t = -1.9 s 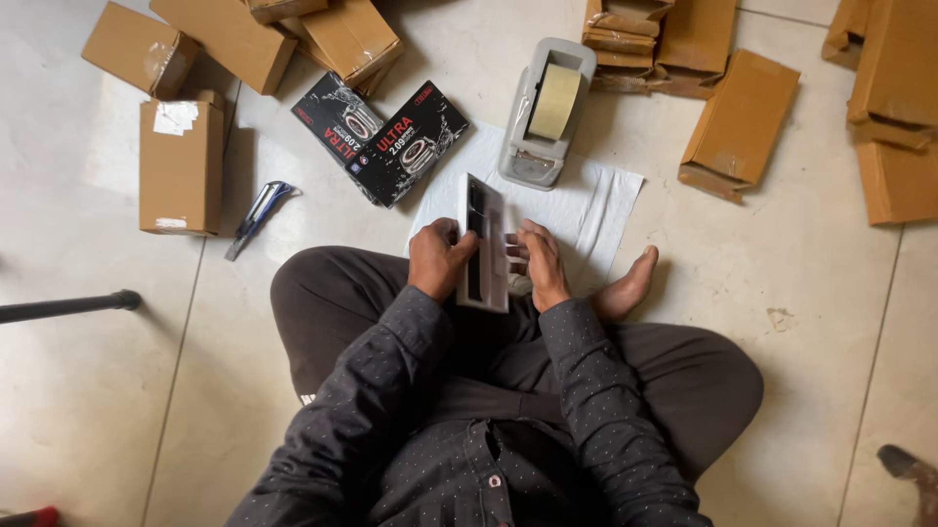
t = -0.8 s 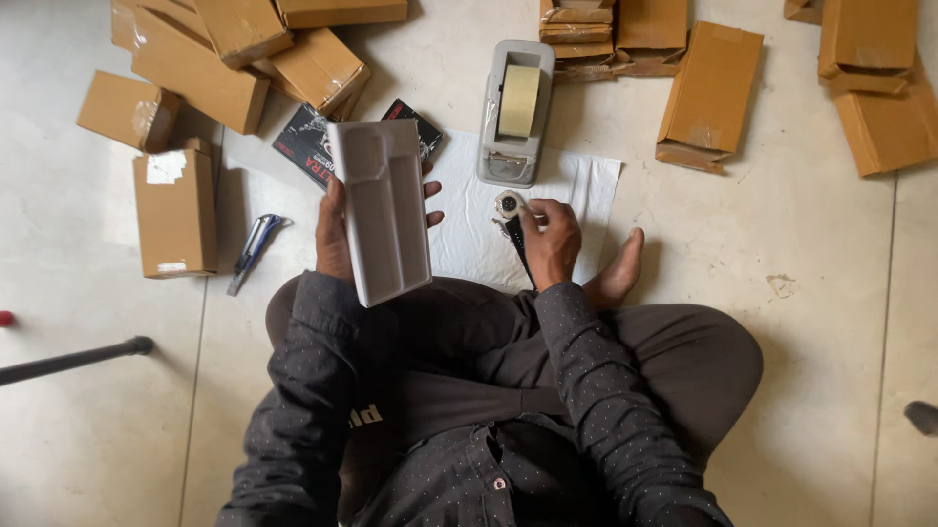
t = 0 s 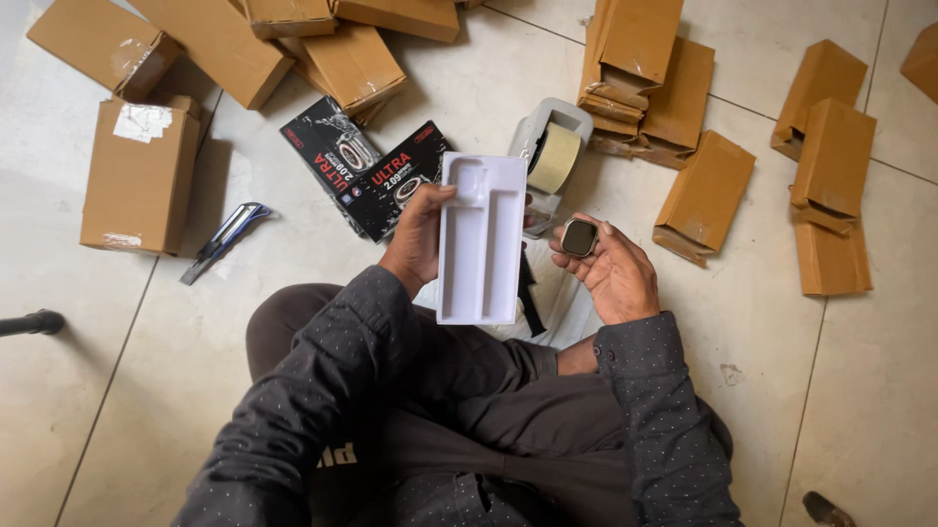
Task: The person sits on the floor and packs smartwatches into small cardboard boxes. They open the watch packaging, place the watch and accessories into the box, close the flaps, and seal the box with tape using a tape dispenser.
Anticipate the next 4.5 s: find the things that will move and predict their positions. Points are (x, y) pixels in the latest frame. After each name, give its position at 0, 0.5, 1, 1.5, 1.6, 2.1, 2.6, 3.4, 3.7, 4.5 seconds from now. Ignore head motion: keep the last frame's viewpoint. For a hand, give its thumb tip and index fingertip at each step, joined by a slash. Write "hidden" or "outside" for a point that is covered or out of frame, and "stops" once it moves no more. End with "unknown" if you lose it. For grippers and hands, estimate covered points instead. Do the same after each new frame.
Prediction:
white plastic tray: (481, 239) (495, 262) (496, 265) (499, 271) (500, 271) (503, 283) (500, 290) (535, 319) (535, 287) (531, 283)
smartwatch body: (579, 237) (576, 236) (578, 236) (611, 251) (616, 248) (595, 238) (566, 243) (549, 251) (528, 236) (518, 233)
left hand: (449, 182)/(491, 187) (462, 178)/(493, 198) (477, 189)/(499, 216) (483, 196)/(502, 220) (484, 196)/(503, 220) (495, 206)/(509, 227) (500, 210)/(511, 230) (527, 248)/(545, 266) (508, 224)/(533, 243) (519, 228)/(523, 233)
right hand: (611, 228)/(576, 221) (639, 220)/(578, 221) (645, 221)/(581, 223) (638, 222)/(597, 237) (639, 223)/(595, 238) (634, 219)/(587, 203) (555, 252)/(570, 202) (565, 243)/(556, 224) (560, 244)/(549, 222) (577, 244)/(567, 228)

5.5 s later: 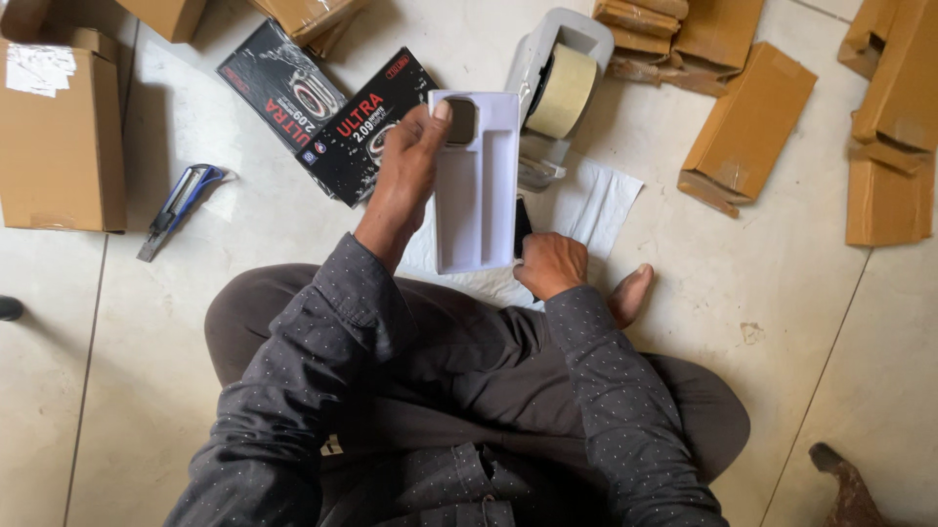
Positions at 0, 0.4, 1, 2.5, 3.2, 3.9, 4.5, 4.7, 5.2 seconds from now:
white plastic tray: (475, 181) (492, 177) (520, 203) (397, 104) (470, 163) (501, 187) (417, 129) (429, 137) (466, 186)
smartwatch body: (459, 122) (463, 112) (499, 142) (336, 53) (433, 105) (473, 125) (371, 76) (386, 78) (452, 115)
white charging cable: hidden (592, 191) (536, 214) (405, 131) (470, 186) (483, 201) (420, 159) (425, 168) (449, 207)
long black watch strap: (532, 278) (532, 278) hidden (528, 262) (587, 179) (528, 196) (447, 134) (456, 146) (486, 201)
black watch strap with buckle: (522, 224) (522, 224) (522, 224) (522, 224) hidden hidden (513, 211) (506, 212) (547, 179)
left hand: (441, 106)/(458, 126) (449, 123)/(470, 117) (493, 156)/(502, 150) (333, 66)/(335, 54) (430, 112)/(432, 112) (465, 135)/(478, 128) (364, 84)/(371, 82) (379, 89)/(389, 84) (441, 117)/(450, 120)
right hand: (519, 263)/(532, 258) (603, 192)/(610, 182) (552, 193)/(550, 175) (523, 249)/(546, 245) (593, 168)/(623, 133) (532, 199)/(547, 199) (507, 228)/(530, 209) (499, 228)/(517, 206) (549, 184)/(547, 172)

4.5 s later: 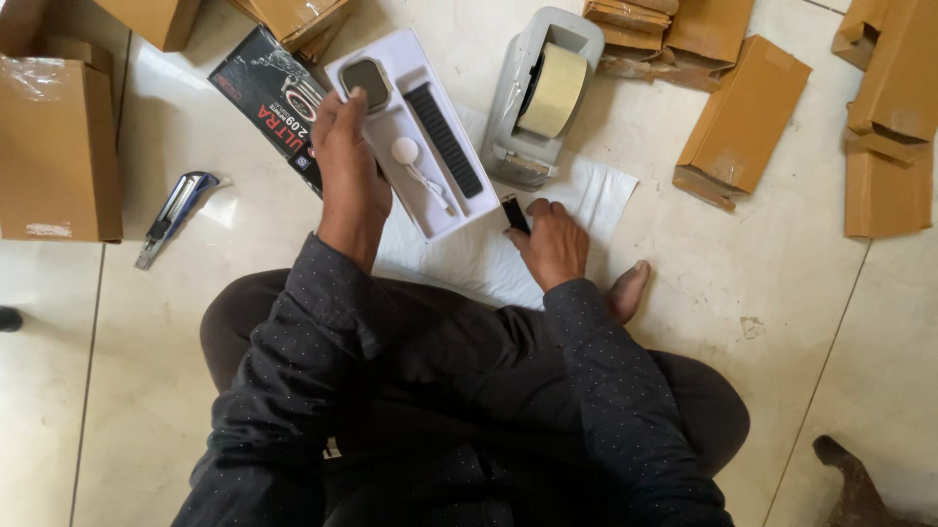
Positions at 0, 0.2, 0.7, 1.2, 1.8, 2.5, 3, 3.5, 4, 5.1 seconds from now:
white plastic tray: (413, 136) (425, 144) (465, 192) (474, 206) (471, 199) (480, 198) (615, 113) (610, 121) (608, 123) (522, 193)
smartwatch body: (365, 85) (380, 86) (449, 121) (467, 138) (460, 130) (468, 132) (660, 48) (644, 54) (640, 56) hidden
white charging cable: (418, 167) (423, 175) (448, 214) (453, 228) (452, 222) (460, 224) (570, 132) (559, 149) (556, 153) hidden
long black watch strap: (444, 141) (453, 152) (485, 207) (491, 226) (488, 234) (496, 223) (608, 158) (604, 168) (602, 171) (507, 230)
black watch strap with buckle: (514, 215) (507, 217) (546, 184) (538, 175) (494, 196) (496, 203) (623, 144) (620, 150) (619, 153) (519, 198)
black ULTRA watch box lid: (316, 137) (316, 137) (316, 137) (316, 137) (316, 137) (316, 137) (357, 113) (452, 182) (455, 186) (506, 172)
left hand: (358, 93)/(365, 90) (374, 98)/(383, 92) (437, 124)/(446, 126) (457, 137)/(465, 142) (448, 133)/(457, 137) (452, 125)/(474, 133) (395, 154)/(325, 79) (472, 173)/(414, 142) (492, 201)/(416, 126) (493, 199)/(474, 117)
right hand: (509, 233)/(531, 213) (501, 233)/(518, 210) (549, 189)/(546, 177) (560, 173)/(539, 163) (503, 227)/(487, 202) (516, 197)/(499, 192) (653, 147)/(639, 138) (649, 150)/(637, 143) (647, 148)/(634, 138) (538, 184)/(530, 181)

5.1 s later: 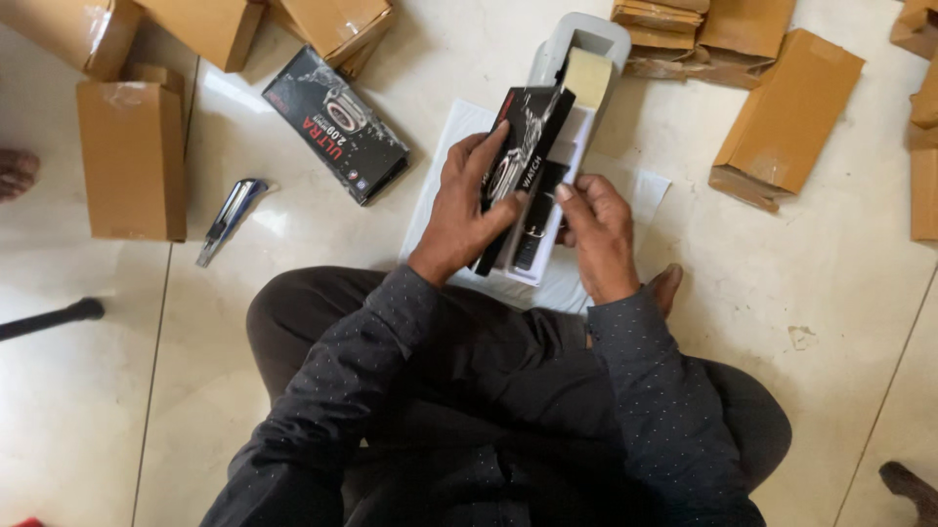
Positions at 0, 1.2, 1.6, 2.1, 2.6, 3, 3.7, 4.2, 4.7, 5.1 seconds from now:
black ULTRA watch box lid: (520, 173) (556, 221) (532, 232) (541, 214) (541, 214) (541, 214) (541, 214) (516, 220) (727, 213) (629, 189)
small brown cardboard box: (787, 117) (787, 117) (787, 117) (837, 106) (924, 188) (603, 355) (470, 260) (427, 241) (476, 277) (489, 306)
left hand: (516, 203)/(498, 125) (539, 223)/(541, 192) (527, 226)/(527, 194) (520, 223)/(518, 176) (547, 170)/(519, 182) (545, 200)/(578, 168) (416, 150)/(453, 144) (379, 123)/(414, 127) (456, 155)/(484, 163) (495, 183)/(508, 191)
right hand: (564, 188)/(556, 186) (647, 186)/(643, 177) (793, 178)/(783, 221) (810, 201)/(795, 214) outside (684, 205)/(676, 229) (553, 192)/(550, 204) (527, 230)/(585, 195) (856, 215)/(827, 205) (740, 147)/(755, 114)

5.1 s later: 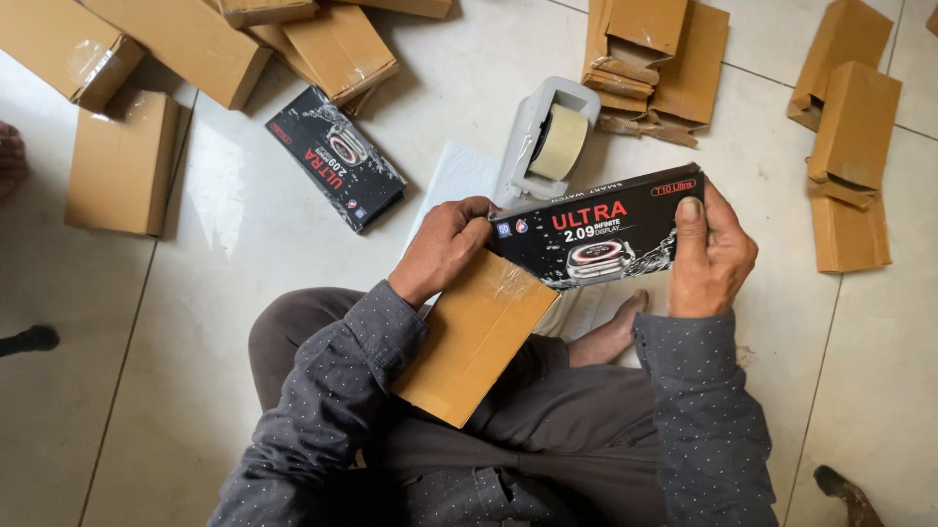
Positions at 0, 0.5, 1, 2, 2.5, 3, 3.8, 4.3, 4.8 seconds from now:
black ULTRA watch box lid: (598, 230) (571, 224) (545, 218) hidden hidden hidden hidden hidden hidden
small brown cardboard box: (472, 334) (461, 324) (534, 279) (562, 296) (554, 318) (542, 330) (500, 273) stops
white plastic mailer bag: (506, 246) (506, 246) (506, 246) (506, 246) (506, 246) (506, 246) (506, 246) (492, 216) (508, 219)
left hand: (481, 221)/(489, 228) (470, 213)/(483, 226) (517, 224)/(503, 197) (516, 225)/(514, 207) (515, 239)/(515, 252) (526, 277)/(512, 268) (511, 218)/(505, 206) (512, 221)/(507, 197) (522, 226)/(512, 212)
right hand: (686, 199)/(694, 174) (488, 252)/(486, 213) (551, 260)/(580, 220) (585, 236)/(563, 239) (556, 250)/(546, 257) (542, 266)/(544, 278) (545, 165)/(542, 174) (544, 196)/(543, 200) (531, 200)/(534, 204)

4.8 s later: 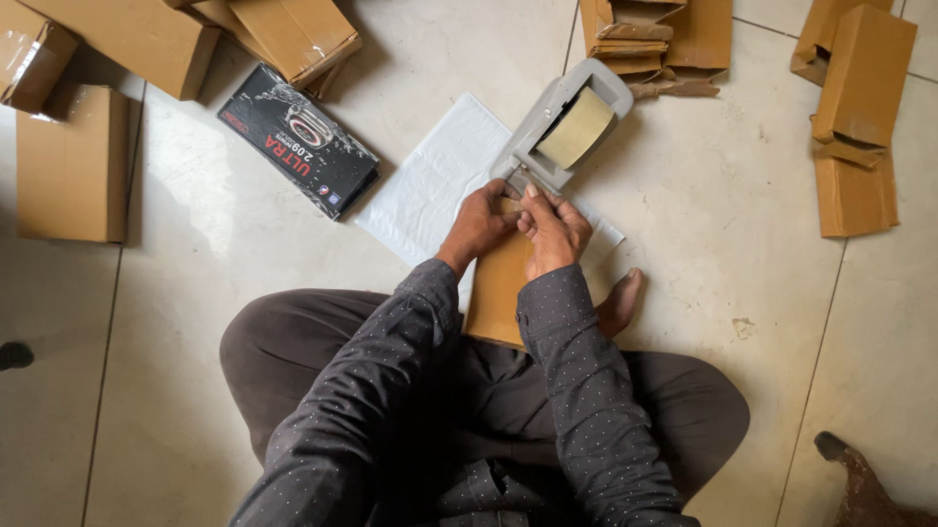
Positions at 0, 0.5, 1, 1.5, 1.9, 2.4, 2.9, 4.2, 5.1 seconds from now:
small brown cardboard box: (501, 278) (514, 281) (506, 290) (488, 300) (475, 277) (540, 283) (548, 288) (555, 296) (519, 302)
grey tape dispenser: (564, 132) (578, 135) (584, 136) (577, 130) stops
left hand: (523, 216)/(512, 201) (540, 222)/(530, 198) (538, 231)/(532, 194) (515, 243)/(508, 193) (483, 220)/(437, 149) (545, 298)/(508, 232) (554, 303)/(542, 277) (531, 336)/(574, 287) (519, 286)/(537, 233)
right hand: (532, 190)/(534, 194) (542, 203)/(544, 200) (545, 205)/(545, 196) (533, 201)/(530, 205) (533, 227)/(546, 207) (573, 312)/(604, 222) (583, 302)/(621, 230) (541, 309)/(615, 238) (534, 269)/(535, 244)

